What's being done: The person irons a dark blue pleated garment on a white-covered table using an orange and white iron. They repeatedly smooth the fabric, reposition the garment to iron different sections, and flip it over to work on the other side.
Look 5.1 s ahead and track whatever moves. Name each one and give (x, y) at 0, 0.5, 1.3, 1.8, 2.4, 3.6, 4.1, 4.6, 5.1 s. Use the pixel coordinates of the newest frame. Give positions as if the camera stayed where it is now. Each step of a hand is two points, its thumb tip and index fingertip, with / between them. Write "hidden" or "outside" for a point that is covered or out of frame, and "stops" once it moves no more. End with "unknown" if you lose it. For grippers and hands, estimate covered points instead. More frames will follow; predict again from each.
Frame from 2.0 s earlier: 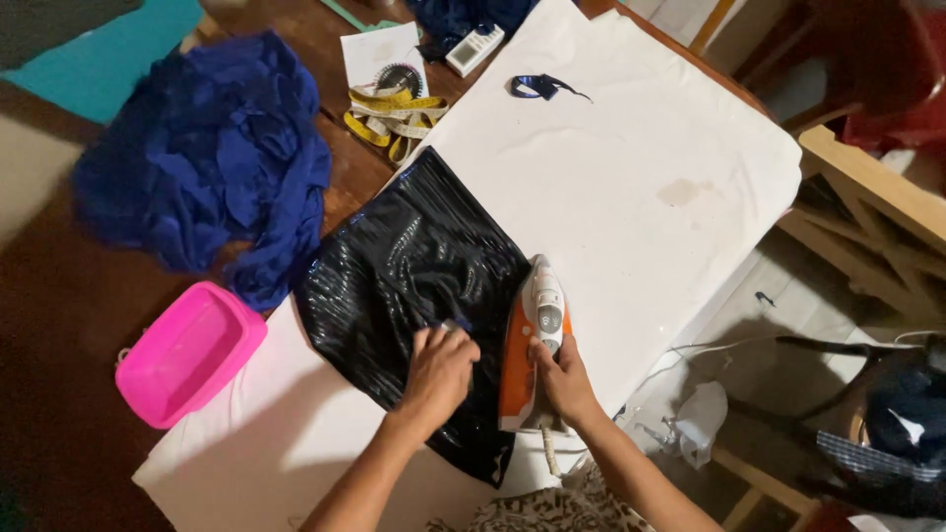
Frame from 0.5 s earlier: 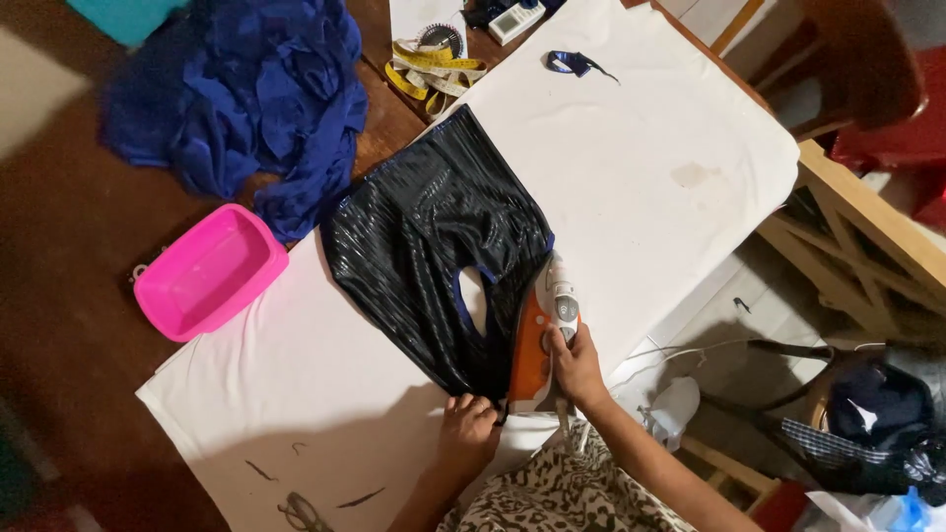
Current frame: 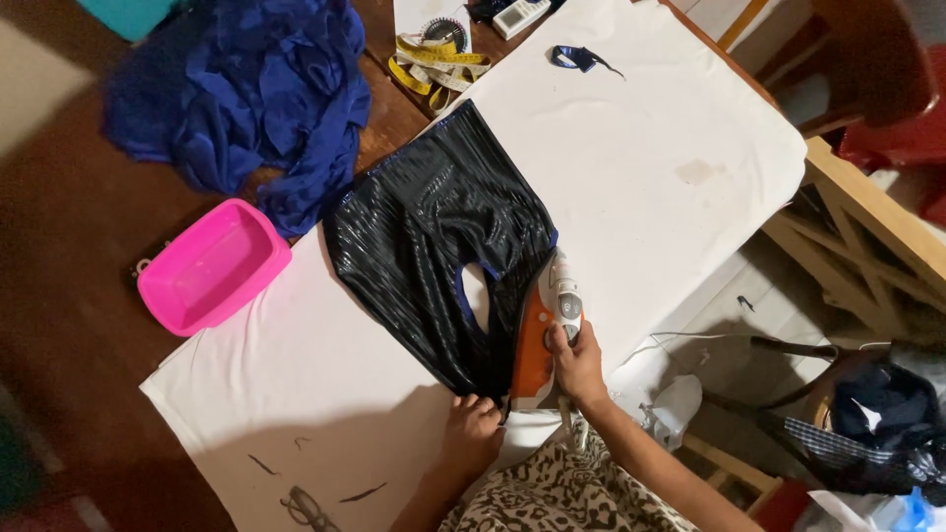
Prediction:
orange and white iron: (548, 332) (549, 331) (554, 315) (566, 283) (568, 281) (551, 348) (543, 360) (542, 359) (547, 336)
right hand: (554, 323)/(559, 328) (554, 323)/(559, 328) (558, 304)/(563, 312) (571, 258)/(580, 272) (574, 257)/(583, 272) (562, 336)/(563, 343) (546, 357)/(553, 363) (546, 356)/(553, 360) (550, 328)/(556, 332)

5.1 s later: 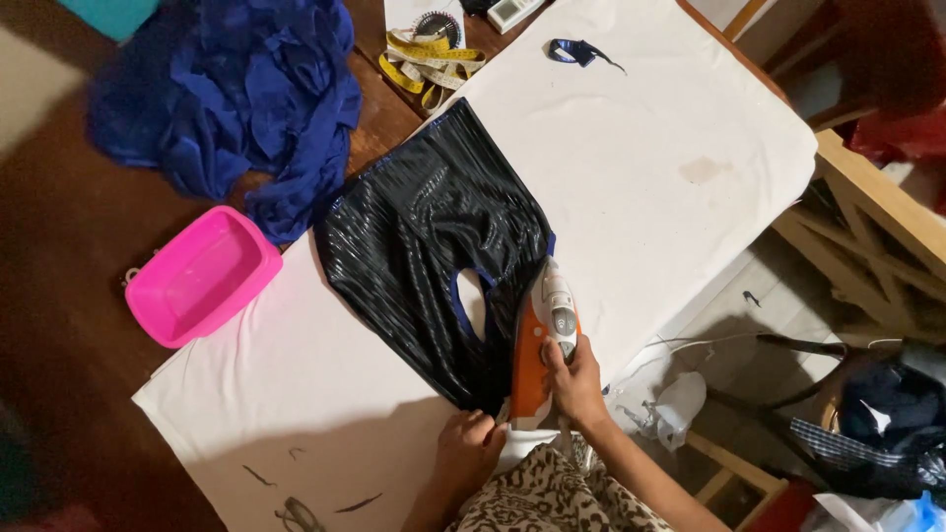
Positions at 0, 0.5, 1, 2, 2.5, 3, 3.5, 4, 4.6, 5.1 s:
orange and white iron: (545, 343) (546, 356) (557, 309) (608, 300) (656, 189) (670, 186) stops
dark shiny pleated garment with blue trim: (435, 254) (433, 254) (434, 254) (436, 254) (440, 262) (442, 261) (446, 255) (434, 286) (478, 344) (504, 312)
left hand: (503, 424)/(483, 445) (507, 427)/(499, 429) (512, 428)/(502, 432) (507, 410)/(511, 385) (519, 403)/(516, 382) (520, 397)/(518, 382) (494, 381)/(498, 373) (320, 426)/(326, 413) (498, 183)/(489, 185) (532, 180)/(535, 189)
right hand: (547, 338)/(554, 342) (551, 354)/(557, 358) (561, 294)/(565, 300) (622, 282)/(624, 293) (644, 168)/(656, 154) (563, 261)/(545, 255) (554, 261)/(550, 257) (536, 336)/(514, 334) (566, 344)/(563, 333) (585, 316)/(591, 315)

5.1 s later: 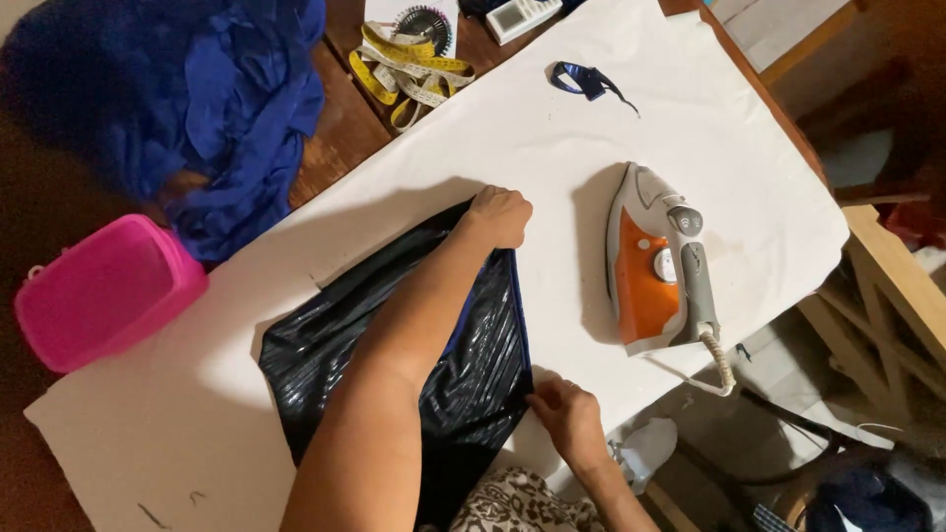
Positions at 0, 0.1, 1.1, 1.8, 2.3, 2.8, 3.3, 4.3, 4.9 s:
orange and white iron: (656, 262) (656, 262) (571, 437) (552, 379) (541, 349) (586, 375) (606, 401) (619, 434) (615, 425)
dark shiny pleated garment with blue trim: (440, 378) (440, 379) (430, 380) (435, 382) (435, 381) (425, 379) (421, 376) (414, 379) (402, 358)
left hand: (500, 224)/(503, 234) (502, 224)/(504, 233) (501, 224)/(505, 232) (508, 223)/(506, 226) (513, 223)/(510, 227) (509, 229)/(505, 229) (511, 249)/(507, 236) (520, 277)/(524, 285) (511, 376)/(518, 365)
right hand: (531, 400)/(538, 398) (589, 371)/(590, 361) (571, 465)/(583, 456) (547, 387)/(573, 389) (537, 350)/(562, 350) (594, 373)/(603, 382) (621, 403)/(628, 406) (629, 441)/(637, 444) (628, 436)/(634, 438)

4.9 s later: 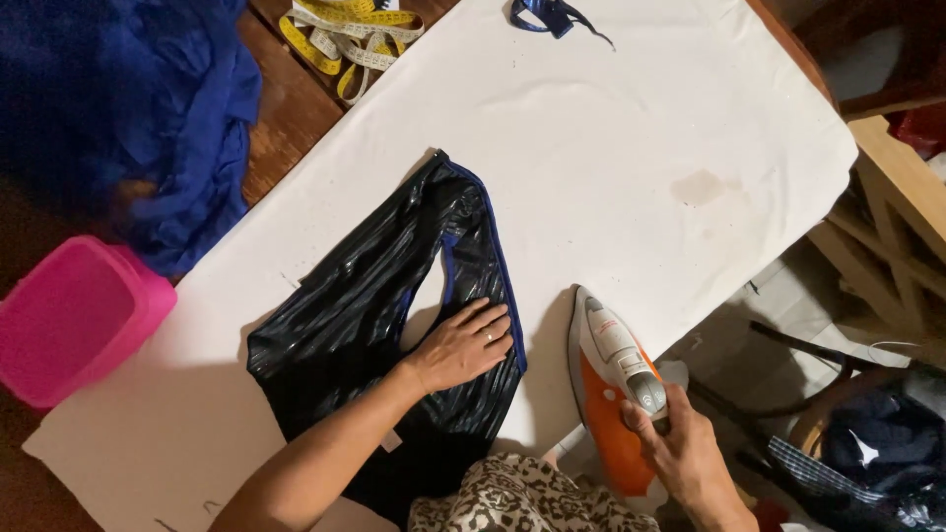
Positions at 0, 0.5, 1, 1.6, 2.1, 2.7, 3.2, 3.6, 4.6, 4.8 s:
orange and white iron: (616, 389) (579, 378) (546, 365) (526, 322) (537, 339) (525, 300) (526, 287) (548, 327) (513, 325) (513, 311)
dark shiny pleated garment with blue trim: (387, 347) (385, 346) (384, 348) (371, 344) (373, 343) (370, 351) stops
left hand: (504, 351)/(509, 339) (496, 356)/(499, 343) (494, 354)/(493, 334) (468, 271)/(480, 243) (471, 251)/(478, 235) (478, 338)/(467, 313) (475, 340)/(466, 312) (472, 341)/(466, 315) (465, 339)/(468, 316) (462, 337)/(467, 316)
right hand: (627, 403)/(636, 401) (587, 404)/(604, 385) (537, 373)/(567, 375) (517, 321)/(546, 323) (531, 344)/(558, 341) (517, 297)/(551, 297) (513, 275)/(554, 275) (545, 315)/(572, 319) (509, 304)/(537, 310) (505, 287)/(539, 295)

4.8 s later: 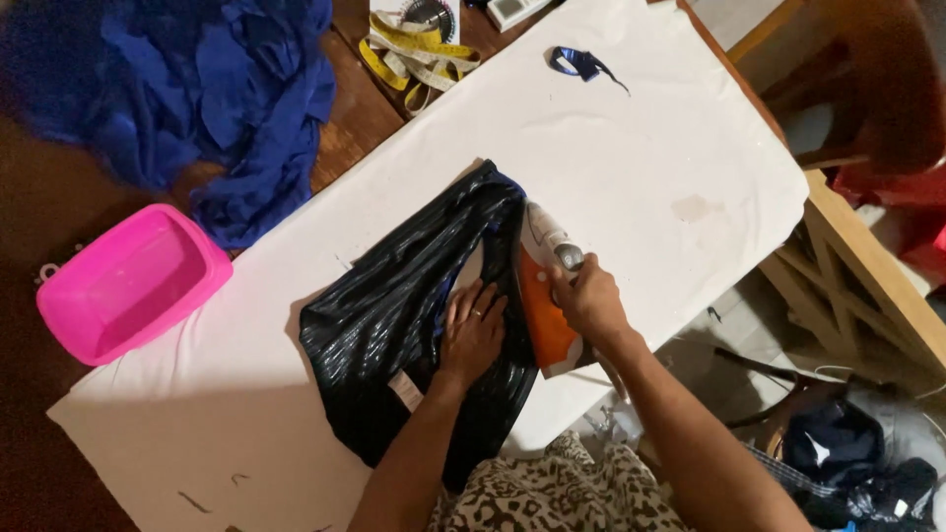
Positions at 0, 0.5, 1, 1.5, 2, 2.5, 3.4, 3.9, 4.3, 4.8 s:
orange and white iron: (554, 288) (553, 284) (606, 280) (683, 248) (685, 246) (680, 247) (560, 302) (562, 305) (567, 311) (579, 361)
dark shiny pleated garment with blue trim: (414, 327) (413, 323) (420, 321) (439, 322) (441, 318) (433, 321) (421, 331) (421, 336) (425, 349) (428, 356)
left hand: (499, 316)/(505, 298) (498, 315)/(505, 297) (509, 324)/(512, 303) (540, 371)/(551, 355) (534, 376)/(548, 364) (536, 373)/(554, 355) (521, 384)/(521, 374) (517, 385)/(520, 382) (516, 451)/(508, 459) (522, 466)/(509, 491)
right hand: (552, 265)/(575, 277) (551, 262)/(576, 270) (615, 255)/(629, 271) (674, 228)/(691, 234) (682, 229)/(692, 230) (680, 234)/(689, 244) (554, 287)/(576, 293) (558, 287)/(578, 289) (564, 285)/(582, 291) (575, 349)/(594, 352)

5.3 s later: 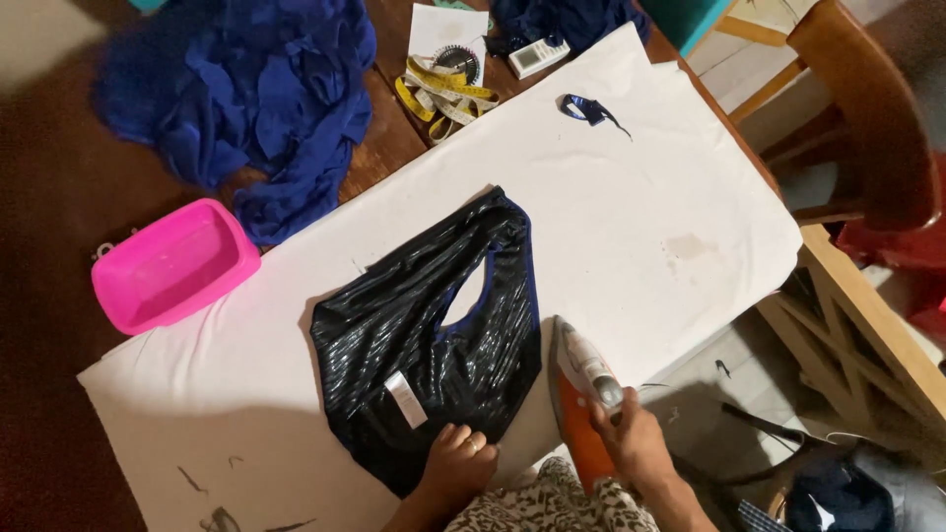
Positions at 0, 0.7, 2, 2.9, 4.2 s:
orange and white iron: (588, 402) (631, 249) (640, 255) (640, 255) (553, 326)
dark shiny pleated garment with blue trim: (426, 344) (420, 329) (396, 348) (424, 290) (432, 289)
left hand: (488, 439)/(478, 465) (525, 257)/(532, 245) (351, 223)/(356, 212) (449, 448)/(457, 430) (460, 473)/(465, 439)
right hand: (591, 396)/(614, 407) (618, 266)/(647, 231) (474, 308)/(475, 300) (529, 311)/(518, 301) (559, 371)/(545, 339)

